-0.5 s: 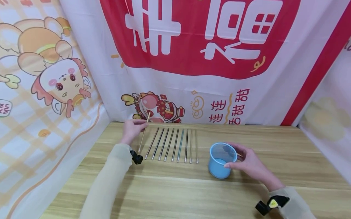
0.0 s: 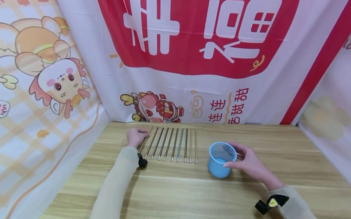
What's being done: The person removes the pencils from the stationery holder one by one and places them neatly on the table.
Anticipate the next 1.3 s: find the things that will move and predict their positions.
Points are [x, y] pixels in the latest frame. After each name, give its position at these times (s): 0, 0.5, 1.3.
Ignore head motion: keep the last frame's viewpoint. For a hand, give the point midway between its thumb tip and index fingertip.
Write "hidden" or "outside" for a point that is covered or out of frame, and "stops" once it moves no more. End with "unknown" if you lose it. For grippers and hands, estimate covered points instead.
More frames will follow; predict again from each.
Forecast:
left hand: [146, 133] [146, 134] [140, 120]

